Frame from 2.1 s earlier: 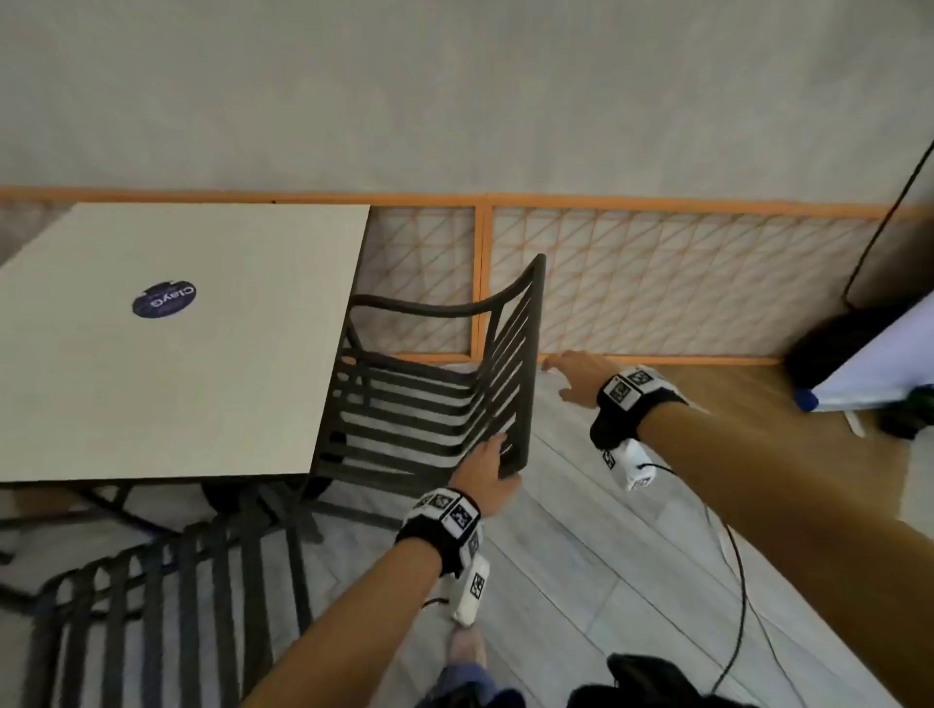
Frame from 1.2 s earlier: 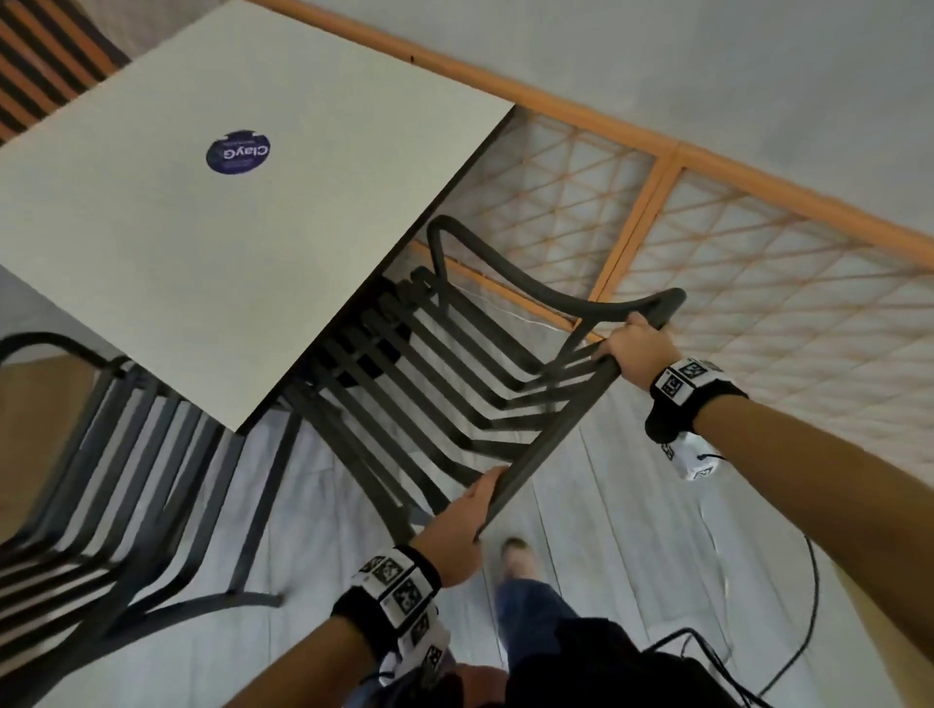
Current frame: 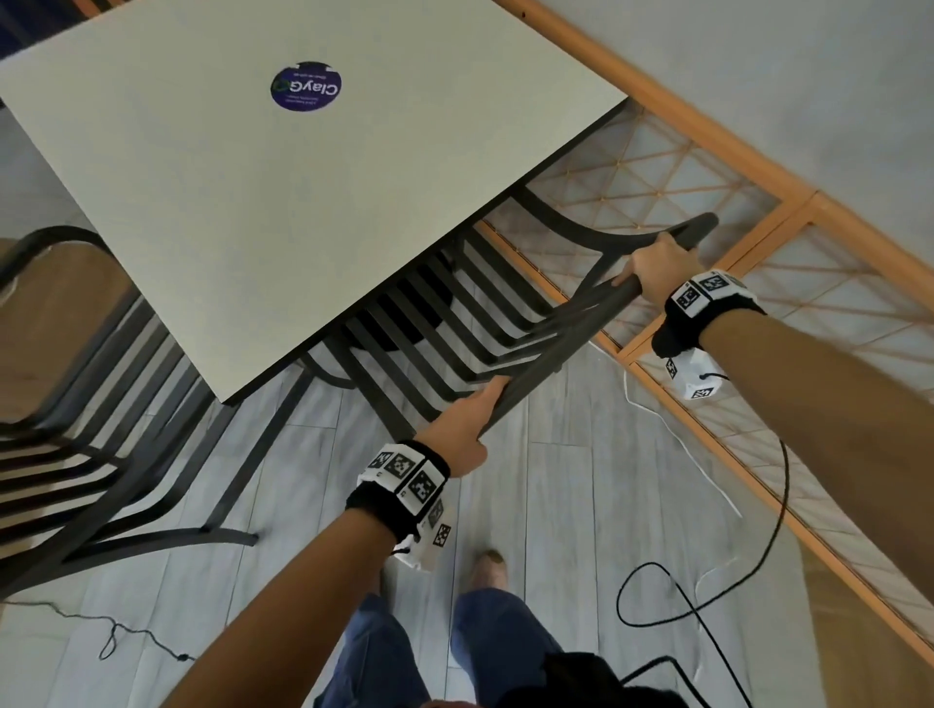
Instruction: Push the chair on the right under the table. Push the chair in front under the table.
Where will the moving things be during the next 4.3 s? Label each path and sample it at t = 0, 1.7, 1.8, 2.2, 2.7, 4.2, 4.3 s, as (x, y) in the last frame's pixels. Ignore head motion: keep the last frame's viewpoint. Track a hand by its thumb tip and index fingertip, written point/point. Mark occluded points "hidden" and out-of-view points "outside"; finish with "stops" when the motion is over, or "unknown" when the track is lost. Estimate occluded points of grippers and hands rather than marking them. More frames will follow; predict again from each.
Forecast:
dark slatted armchair: (504, 333) (393, 379) stops
dark slatted armchair: (95, 438) (95, 438) (95, 438) outside outside outside outside
right hand: (637, 278)/(624, 289) outside outside outside outside outside outside

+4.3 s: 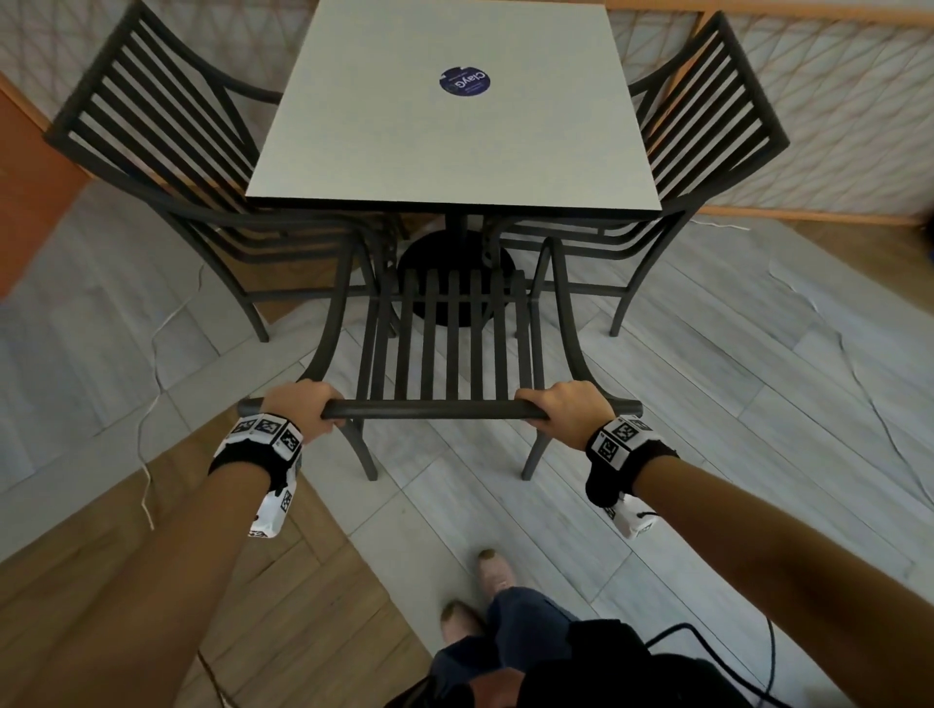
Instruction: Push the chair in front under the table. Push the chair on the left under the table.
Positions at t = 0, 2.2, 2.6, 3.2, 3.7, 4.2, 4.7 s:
dark slatted armchair: (447, 355) hidden (211, 149) stops
dark slatted armchair: (209, 175) hidden (119, 62) (134, 60) (163, 58) (185, 55) (178, 48)

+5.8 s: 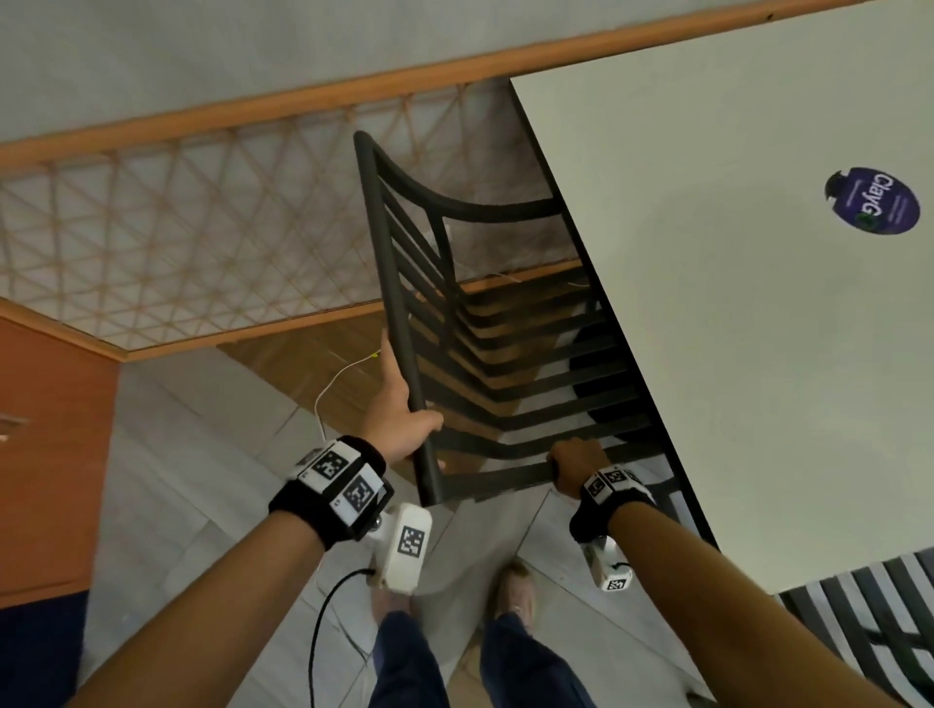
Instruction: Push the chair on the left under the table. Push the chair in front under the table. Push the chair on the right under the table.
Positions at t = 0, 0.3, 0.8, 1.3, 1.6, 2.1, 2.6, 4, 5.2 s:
dark slatted armchair: (868, 631) (868, 631) (868, 631) (868, 631) (868, 631) (868, 631) outside outside (814, 591)
dark slatted armchair: (482, 343) (482, 349) (486, 354) (503, 376) stops
left hand: (440, 418)/(391, 323) (433, 426)/(391, 327) (435, 442)/(386, 337) (492, 615)/(423, 536) outside outside outside outside outside
right hand: (555, 466)/(558, 472) (556, 470)/(554, 469) (544, 487)/(546, 472) (598, 632)/(593, 614) outside outside outside outside outside

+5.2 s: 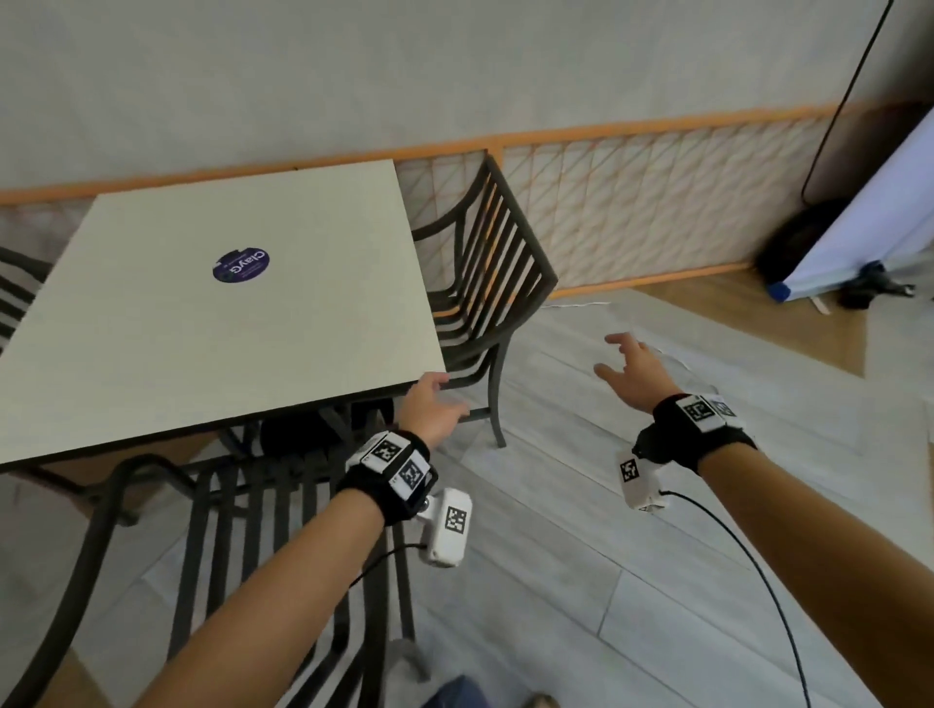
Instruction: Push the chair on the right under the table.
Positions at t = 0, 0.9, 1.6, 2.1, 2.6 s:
dark slatted armchair: (479, 292) (473, 266) (473, 264) (478, 266) (482, 268)
left hand: (463, 407)/(447, 379) (503, 311)/(503, 322) (523, 304)/(526, 314) (525, 309)/(527, 323) (512, 317)/(510, 321)
right hand: (595, 366)/(608, 343) (526, 258)/(530, 230) (532, 260)/(533, 252) (537, 263)/(538, 254) (543, 267)/(549, 261)

